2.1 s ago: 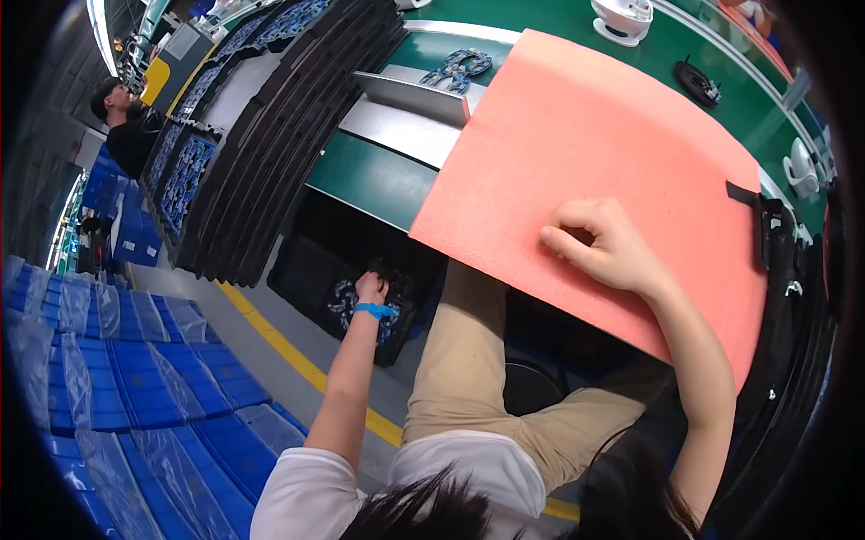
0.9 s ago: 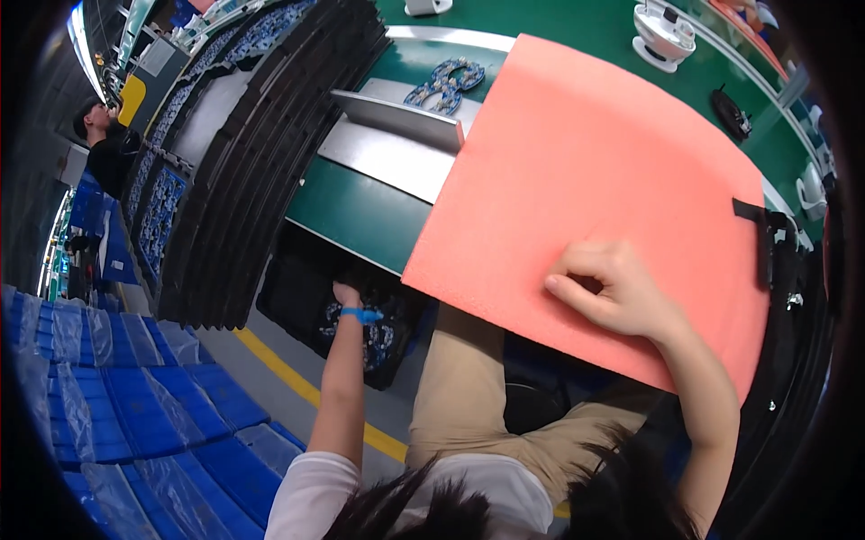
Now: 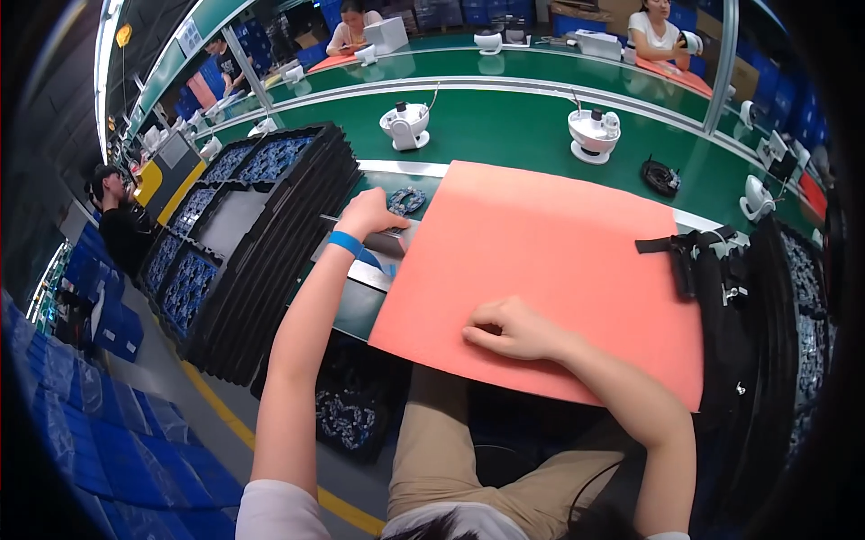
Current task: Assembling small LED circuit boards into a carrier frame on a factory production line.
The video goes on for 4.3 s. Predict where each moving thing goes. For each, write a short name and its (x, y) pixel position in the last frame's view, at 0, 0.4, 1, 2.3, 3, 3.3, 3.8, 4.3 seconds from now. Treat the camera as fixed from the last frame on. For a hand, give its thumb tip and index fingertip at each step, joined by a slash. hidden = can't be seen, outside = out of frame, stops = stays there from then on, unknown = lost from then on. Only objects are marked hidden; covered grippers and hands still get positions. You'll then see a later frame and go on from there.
small blue ring-shaped LED board: (406, 201) (466, 182) (545, 247) (542, 254) (574, 261) (568, 246) (553, 264) (558, 260)
small blue ring-shaped LED board: (419, 209) (432, 201) hidden (499, 279) (495, 292) (440, 292) hidden hidden
curved blue half-ring LED board: hidden hidden hidden hidden (542, 257) (469, 231) (310, 397) (324, 396)
left hand: (406, 227)/(378, 209) (436, 216)/(432, 162) (544, 273)/(524, 240) (534, 244)/(544, 258) (537, 247)/(547, 262) (448, 228)/(470, 251) (301, 395)/(312, 405) (326, 398)/(326, 398)
right hand: (471, 333)/(474, 331) (521, 238)/(522, 222) (564, 205)/(546, 233) (561, 208)/(550, 255) (570, 206)/(570, 258) (575, 203)/(564, 236) (549, 216)/(551, 255) (554, 214)/(556, 251)

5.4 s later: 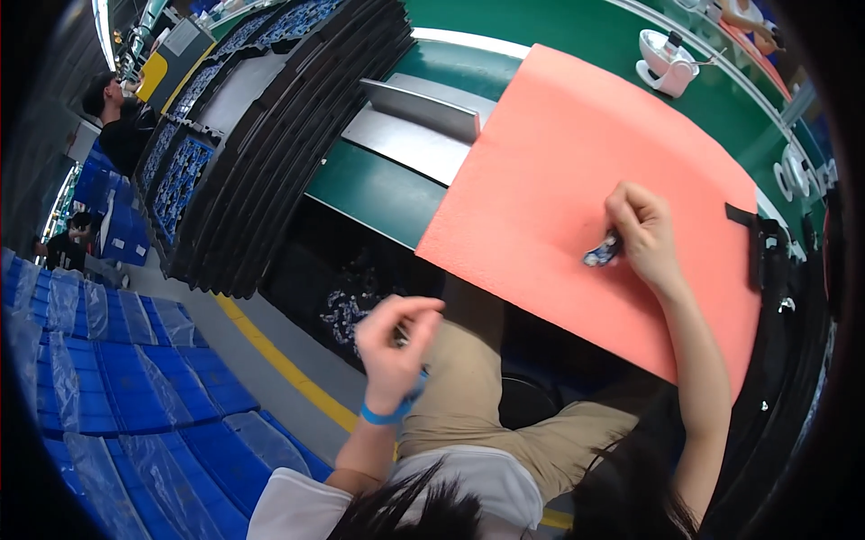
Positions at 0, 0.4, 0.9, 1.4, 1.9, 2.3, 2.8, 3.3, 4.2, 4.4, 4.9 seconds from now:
small blue ring-shaped LED board: (603, 250) (571, 292) (335, 281) hidden hidden hidden hidden hidden hidden hidden hidden
small blue ring-shaped LED board: (401, 333) (509, 340) (352, 314) (350, 316) (347, 318) (344, 321) (508, 295) (548, 239) (573, 209) (573, 212) (578, 219)
left hand: (434, 313)/(435, 304) (552, 325)/(548, 311) (332, 287)/(339, 289) (374, 277)/(378, 278) (406, 279)/(399, 273) (314, 277)/(333, 288) (455, 241)/(473, 269) (513, 244)/(521, 227) (310, 267)/(311, 266) (343, 290)/(341, 284) (365, 272)/(366, 269)
right hand: (605, 193)/(612, 224) (557, 276)/(578, 280) (562, 246)/(566, 277) (558, 257)/(563, 281) (560, 259)/(566, 282) (553, 272)/(561, 282) (538, 340)/(531, 295) (568, 227)/(553, 243) (585, 190)/(562, 217) (586, 193)/(566, 221) (586, 199)/(566, 227)

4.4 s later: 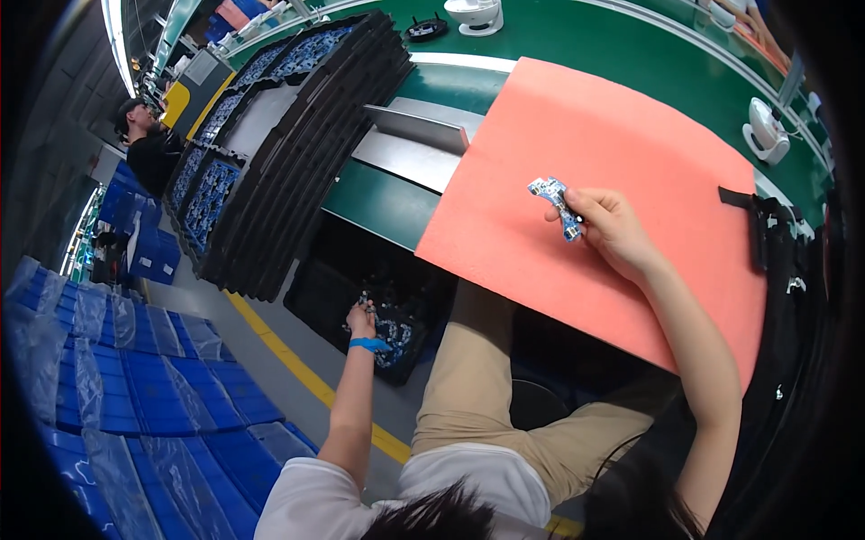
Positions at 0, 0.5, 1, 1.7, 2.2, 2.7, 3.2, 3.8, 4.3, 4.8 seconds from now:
small blue ring-shaped LED board: (557, 208) (561, 213) (553, 224) (525, 291) (450, 352) (403, 212) hidden hidden hidden hidden
left hand: (365, 302)/(363, 296) (386, 285)/(387, 282) (391, 268)/(393, 263) (499, 303)/(501, 283) (457, 343)/(457, 338) (393, 254)/(406, 236) (407, 294)/(407, 292) (442, 292)/(437, 274) (383, 282)/(388, 278) (331, 268)/(342, 263)
right hand: (566, 188)/(551, 217) (567, 194)/(552, 222) (560, 213)/(552, 236) (536, 299)/(545, 294) (521, 321)/(507, 307) (538, 391)/(540, 378) (522, 346)/(520, 341) (536, 341)/(534, 334) (524, 346)/(524, 340) (453, 386)/(441, 357)

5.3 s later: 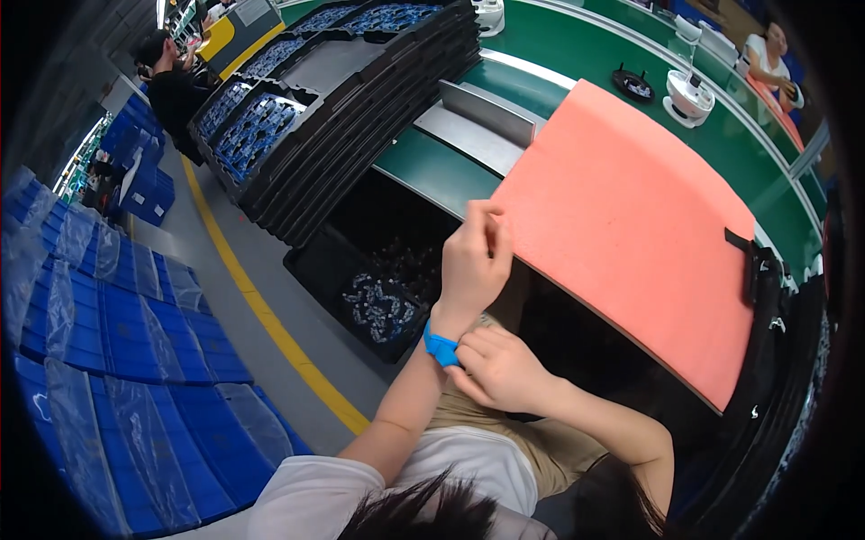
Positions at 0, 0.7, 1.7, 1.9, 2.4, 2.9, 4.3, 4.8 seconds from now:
left hand: (503, 221)/(498, 212) (484, 235)/(483, 219) (504, 256)/(517, 266) (521, 265)/(527, 270) (458, 241)/(465, 257) (497, 258)/(504, 271) (284, 139)/(262, 141) (297, 140)/(279, 134)
right hand: (454, 372)/(464, 362) (456, 367)/(454, 352) (462, 385)/(451, 365) (443, 385)/(430, 367) (449, 381)/(450, 368) (454, 381)/(457, 373) (616, 290)/(622, 275) (617, 292)/(624, 278)

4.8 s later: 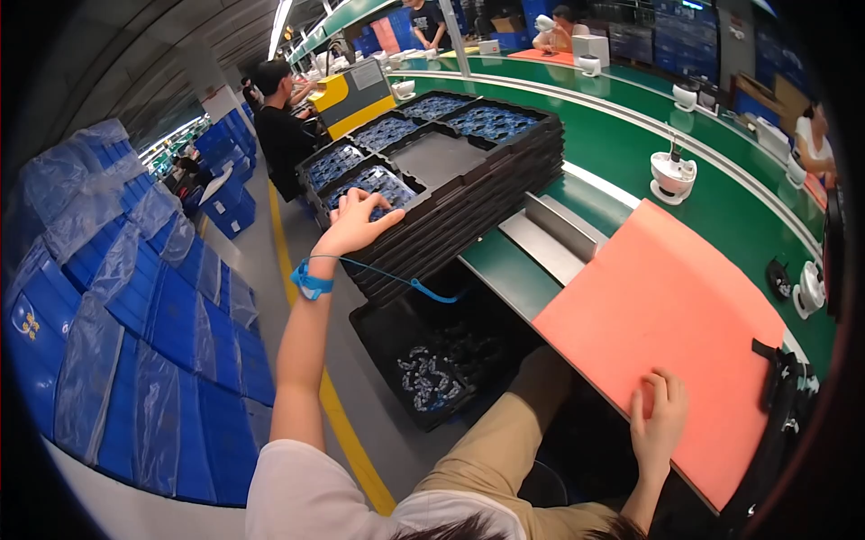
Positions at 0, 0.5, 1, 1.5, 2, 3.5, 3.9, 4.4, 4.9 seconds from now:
blue panel of six ring circuit boards: (374, 192) (416, 187) (713, 311) (693, 329) (695, 338) stops
left hand: (402, 217)/(386, 206) (341, 238)/(327, 232) (684, 266)/(687, 264) (698, 245)/(720, 269) (694, 247)/(710, 273) (689, 262)/(705, 272) (701, 282)/(714, 275) (688, 300)/(706, 293) (688, 306)/(708, 293)
right hand: (643, 394)/(651, 382) (645, 395)/(654, 375) (757, 312)/(767, 292) (724, 340)/(715, 360) (717, 299)/(726, 282) (730, 308)/(730, 301) (725, 313)/(727, 307) (720, 307)/(722, 301) (723, 305)/(727, 299)

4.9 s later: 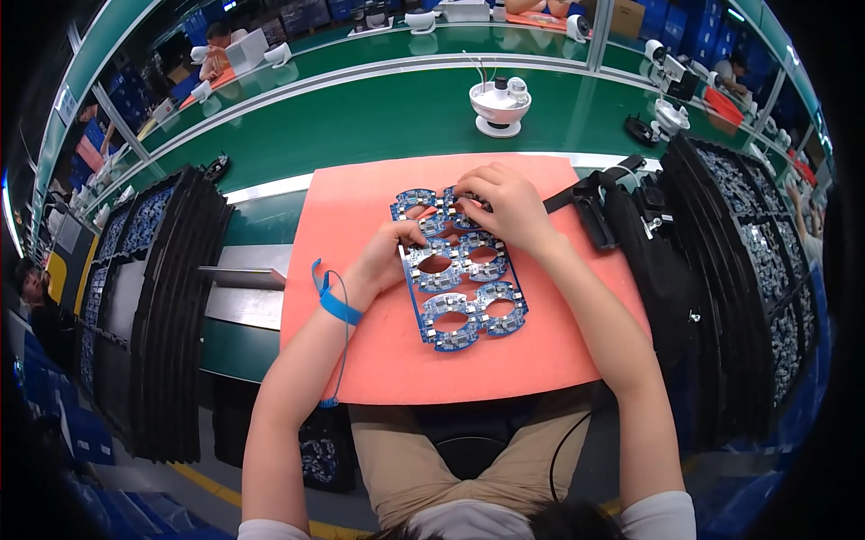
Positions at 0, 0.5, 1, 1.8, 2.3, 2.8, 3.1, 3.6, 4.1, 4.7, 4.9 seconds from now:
blue panel of six ring circuit boards: (457, 267) (456, 267) (454, 268) (457, 270) (460, 271) (466, 270) (469, 267) (480, 262) (489, 269) (486, 268) (485, 263)
left hand: (420, 240)/(439, 205) (418, 241)/(439, 203) (416, 242)/(435, 210) (418, 244)/(438, 211) (421, 246)/(444, 206) (429, 245)/(447, 218) (436, 239)/(440, 207) (453, 237)/(449, 194) (463, 243)/(454, 200) stops
right hand: (466, 202)/(466, 193) (475, 211)/(471, 201) (481, 209)/(480, 200) (459, 218)/(456, 208) (458, 209)/(449, 198) (451, 203)/(447, 190) (445, 201)/(442, 193) (462, 190)/(457, 180) (457, 208)/(452, 198) (450, 210)/(451, 200) (461, 196)/(462, 184)

